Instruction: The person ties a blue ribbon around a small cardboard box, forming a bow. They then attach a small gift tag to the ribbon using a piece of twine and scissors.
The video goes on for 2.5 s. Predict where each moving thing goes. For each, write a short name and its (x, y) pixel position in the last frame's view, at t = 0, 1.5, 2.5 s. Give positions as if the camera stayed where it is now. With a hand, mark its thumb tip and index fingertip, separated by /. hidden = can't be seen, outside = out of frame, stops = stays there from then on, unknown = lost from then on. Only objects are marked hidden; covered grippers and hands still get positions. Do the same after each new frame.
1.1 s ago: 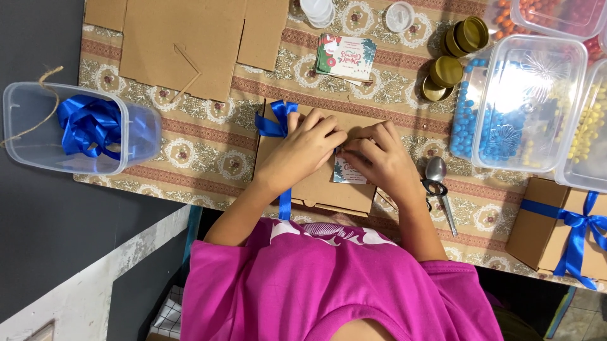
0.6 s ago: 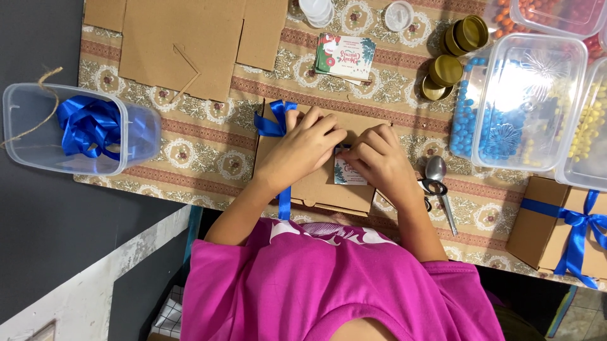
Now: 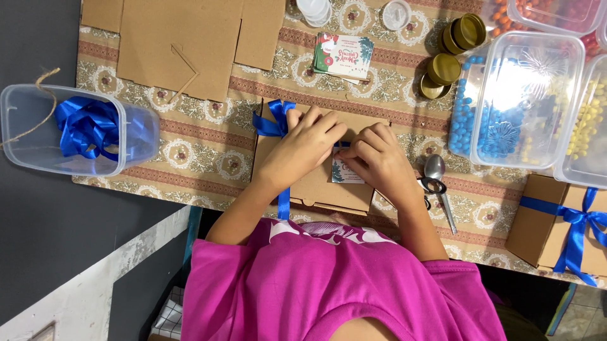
left hand: (329, 137)/(337, 133) (331, 146)/(325, 146) (269, 166)/(253, 137)
right hand: (341, 153)/(348, 154) (347, 165)/(345, 156) (365, 200)/(375, 165)

